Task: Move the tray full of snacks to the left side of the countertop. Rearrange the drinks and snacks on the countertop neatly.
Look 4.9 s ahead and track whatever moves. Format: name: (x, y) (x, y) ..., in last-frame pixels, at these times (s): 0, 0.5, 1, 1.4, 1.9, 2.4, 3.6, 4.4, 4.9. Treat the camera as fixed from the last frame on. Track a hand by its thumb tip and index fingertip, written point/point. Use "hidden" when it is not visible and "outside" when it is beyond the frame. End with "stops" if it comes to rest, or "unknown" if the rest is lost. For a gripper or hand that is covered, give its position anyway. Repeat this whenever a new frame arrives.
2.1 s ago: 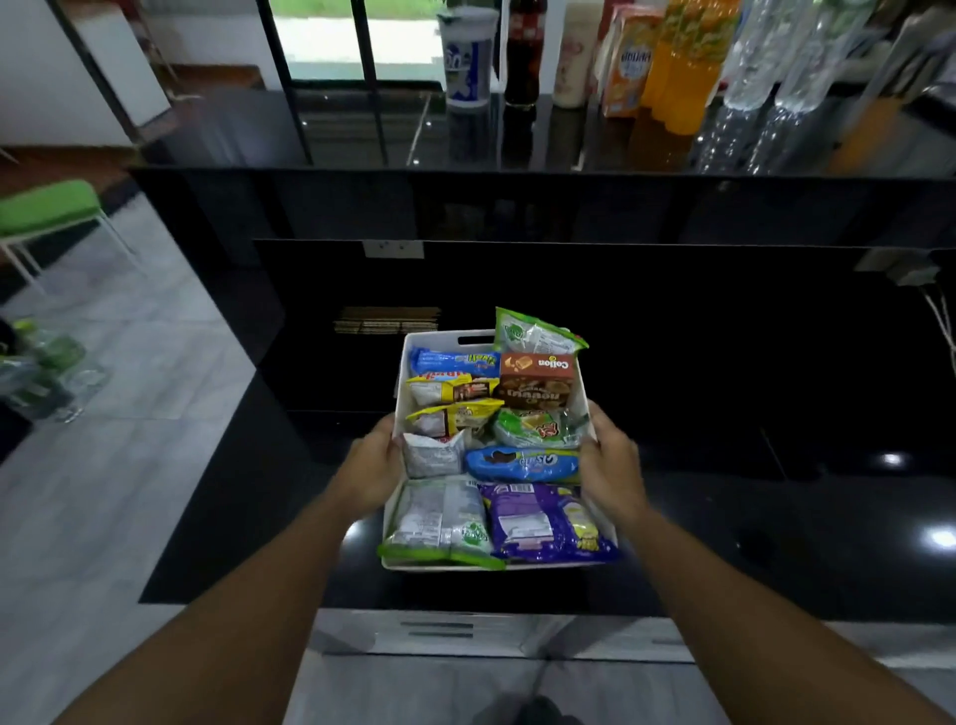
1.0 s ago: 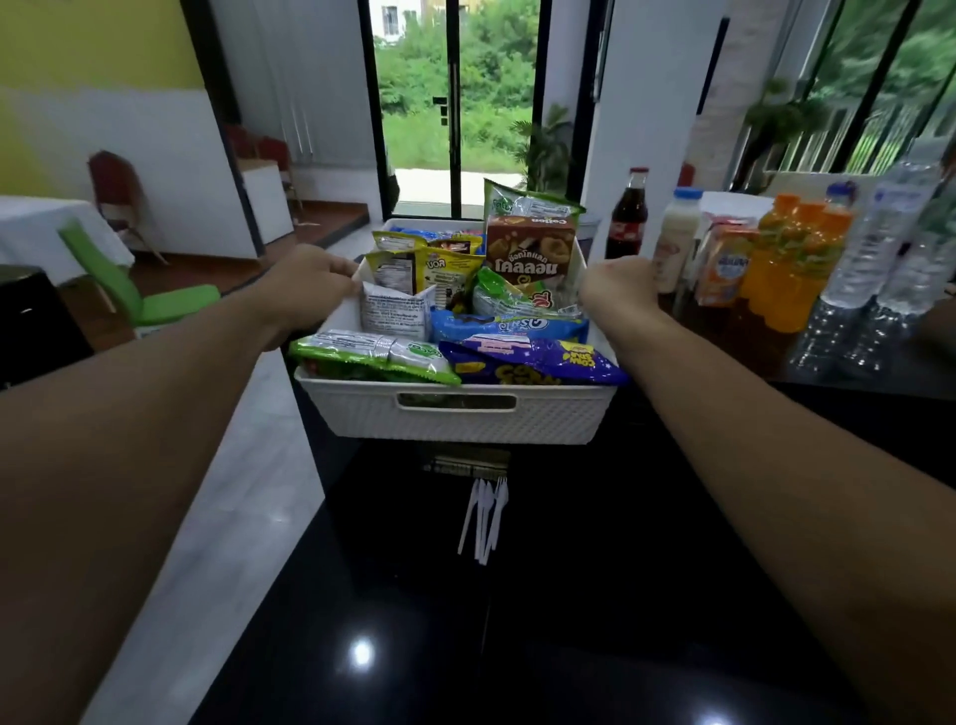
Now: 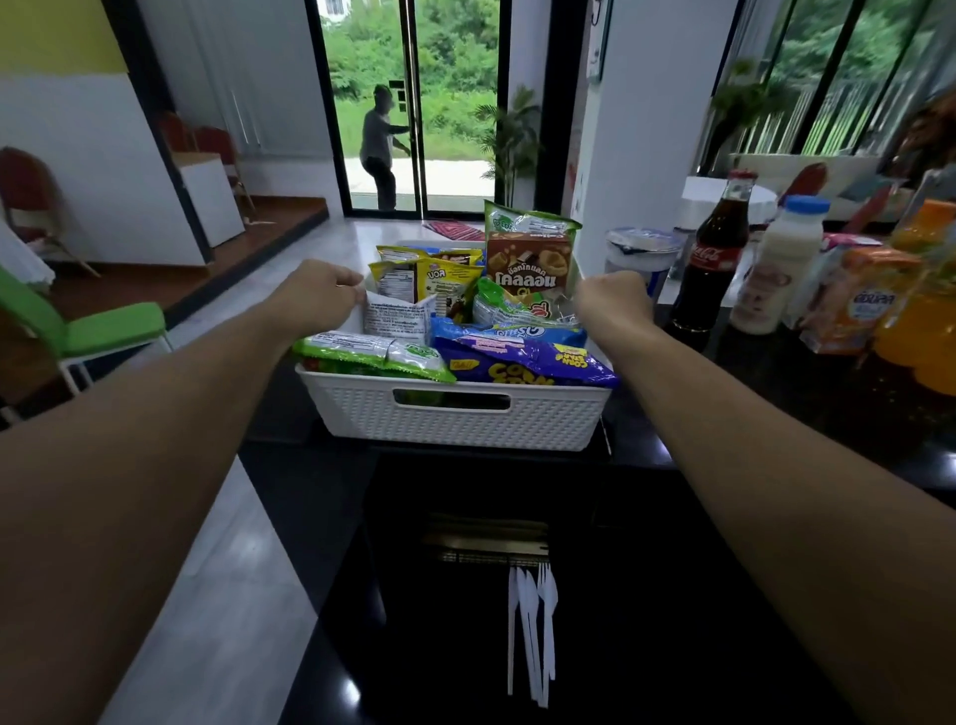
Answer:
white plastic snack tray: (456, 359) (458, 353) (811, 299) stops
left hand: (362, 289)/(360, 279) (365, 260)/(359, 277) (626, 275)/(605, 260) (892, 372)/(844, 341) (919, 390)/(863, 363) (916, 387)/(869, 357) (926, 386)/(875, 356) stops
right hand: (589, 290)/(579, 302) (590, 302)/(576, 316) (747, 356)/(731, 342) outside outside outside outside outside outside

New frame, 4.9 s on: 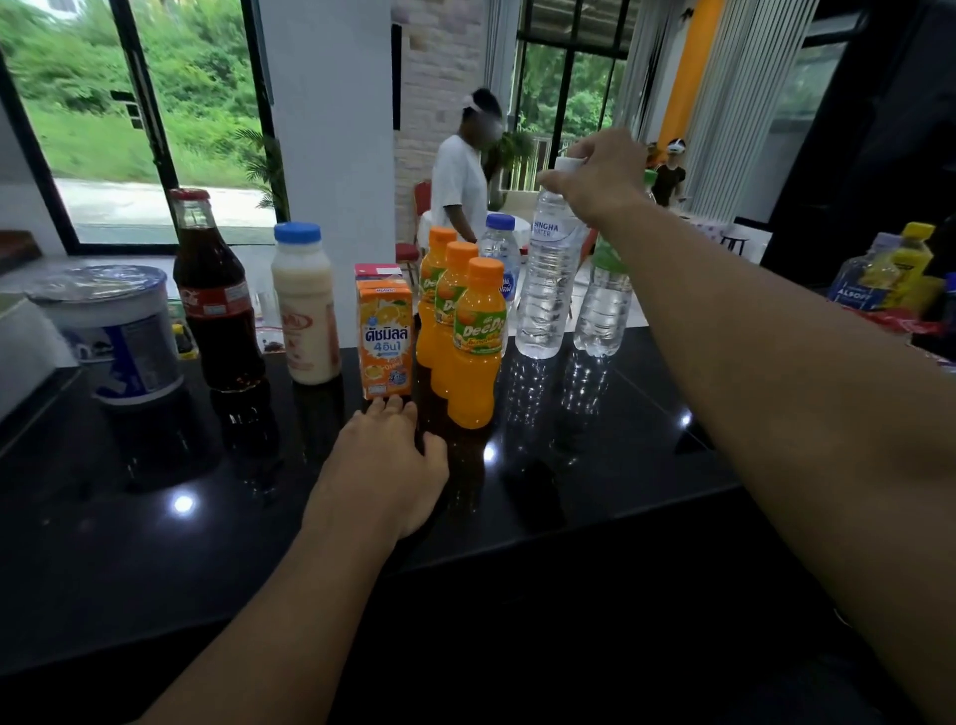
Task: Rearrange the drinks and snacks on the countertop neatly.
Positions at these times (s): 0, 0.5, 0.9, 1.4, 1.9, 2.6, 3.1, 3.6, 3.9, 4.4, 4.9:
white-capped Singha water bottle: (550, 262) (554, 263) (557, 264) (561, 263) (534, 299) stops
small blue-capped water bottle: (502, 266) (502, 266) (502, 266) (502, 266) (501, 262) (499, 265) (493, 260) (452, 235) stops
left hand: (434, 425)/(409, 392) (434, 426)/(409, 392) (434, 425)/(409, 393) (433, 430)/(411, 398) (340, 434)/(319, 393) (336, 432)/(318, 392) (336, 428)/(318, 390) (285, 445)/(272, 406) (282, 438)/(271, 396) stops
right hand: (542, 171)/(570, 164) (582, 181)/(583, 185) (557, 178)/(587, 167) (551, 170)/(590, 160) (504, 226)/(488, 204) (487, 230)/(509, 205) (473, 233)/(517, 219) (448, 225)/(433, 210) (432, 233)/(433, 223) (416, 232)/(429, 223) (417, 250)/(440, 224)

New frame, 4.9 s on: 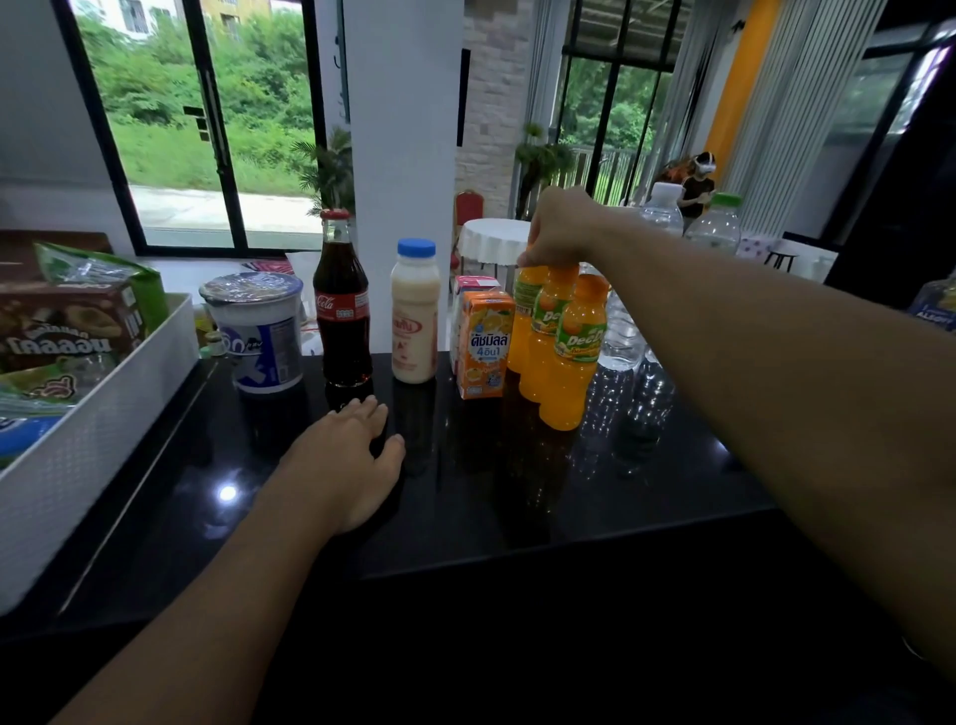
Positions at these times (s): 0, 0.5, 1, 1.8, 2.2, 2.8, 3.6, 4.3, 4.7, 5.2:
orange juice bottle: (545, 329) (544, 327) (546, 327) (546, 325) (538, 365) stops
orange juice bottle: (575, 353) (575, 353) (575, 353) (575, 353) (574, 353) (578, 352) (584, 354) (567, 391) stops
left hand: (400, 430)/(384, 392) (401, 431)/(385, 393) (400, 431)/(384, 393) (401, 431)/(384, 393) (400, 431)/(383, 394) (402, 431)/(383, 394) (403, 432)/(384, 395) (381, 444)/(350, 404) stops
right hand: (517, 265)/(535, 241) (557, 272)/(550, 265) (558, 274)/(565, 260) (530, 276)/(573, 245) (565, 287)/(576, 276) (573, 303)/(593, 287) (565, 313)/(609, 287) (493, 316)/(490, 301) (474, 313)/(491, 295) (494, 333)/(472, 288)

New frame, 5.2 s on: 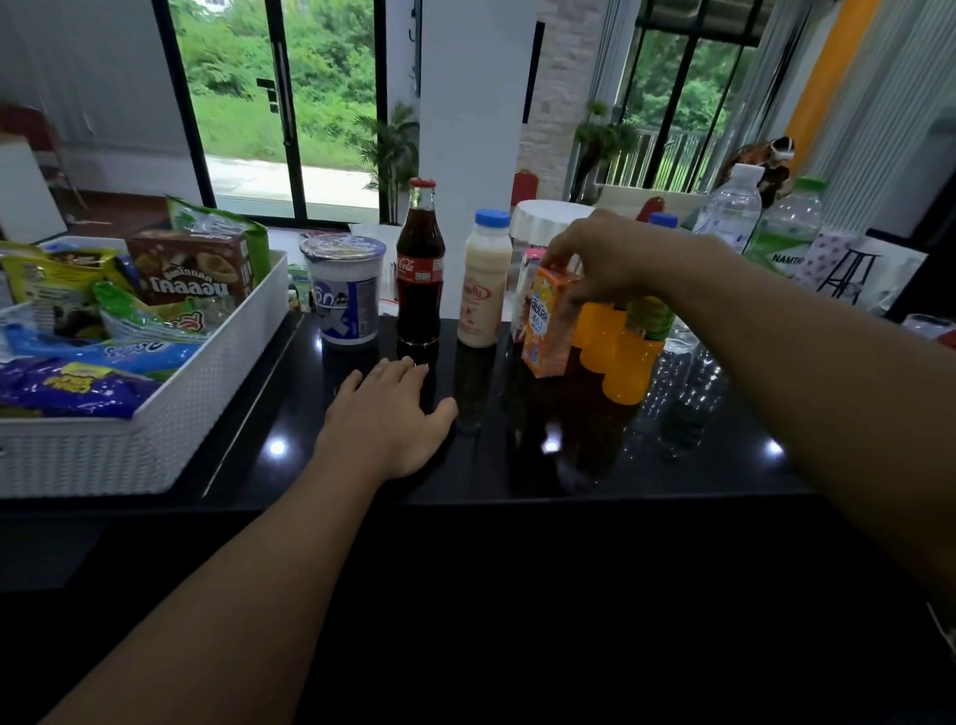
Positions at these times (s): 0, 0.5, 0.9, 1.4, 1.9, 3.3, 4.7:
orange drink carton: (548, 323) (544, 324) (547, 326) (521, 326) stops
left hand: (451, 395)/(423, 358) (451, 395)/(423, 358) (452, 395)/(422, 356) (390, 396)/(375, 360) (388, 393)/(376, 355) (375, 386)/(341, 355) (350, 385)/(311, 361)
right hand: (560, 304)/(542, 260) (535, 302)/(554, 277) (525, 293)/(555, 263) (497, 216)/(488, 189) (477, 221)/(483, 198) (431, 195)/(422, 159) (362, 257)/(331, 217)

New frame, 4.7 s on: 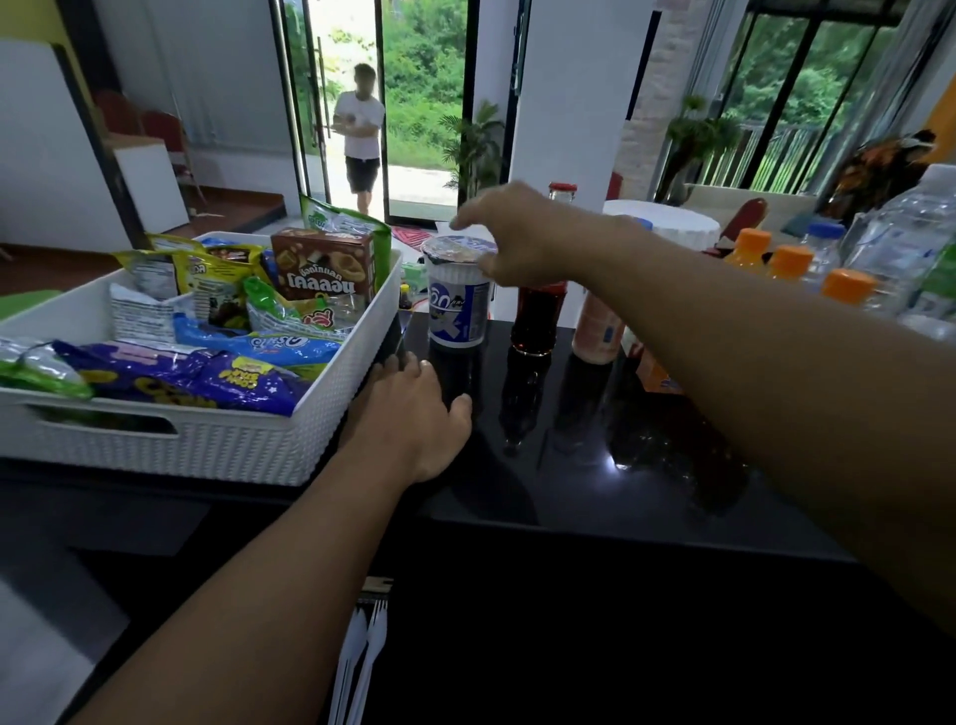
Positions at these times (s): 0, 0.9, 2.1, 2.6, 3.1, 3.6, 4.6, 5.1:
green and silver snack bag: (37, 368) (37, 368) (37, 368) (37, 368) (37, 368) (50, 359) (33, 301) (73, 346)
purple snack bag: (187, 377) (187, 377) (187, 377) (187, 377) (187, 377) (201, 355) (211, 311) (197, 252)
left hand: (464, 392)/(422, 363) (454, 390)/(421, 353) (436, 383)/(421, 365) (415, 322)/(407, 311) (1, 309)/(77, 278) (55, 387)/(115, 352) (25, 234)/(69, 169) (31, 229)/(10, 294)
right hand: (484, 261)/(456, 220) (464, 277)/(456, 242) (537, 336)/(518, 318) (567, 421)/(534, 371) (168, 380)/(198, 302) (158, 366)/(164, 316) (249, 283)/(228, 239) (149, 237)/(235, 190)

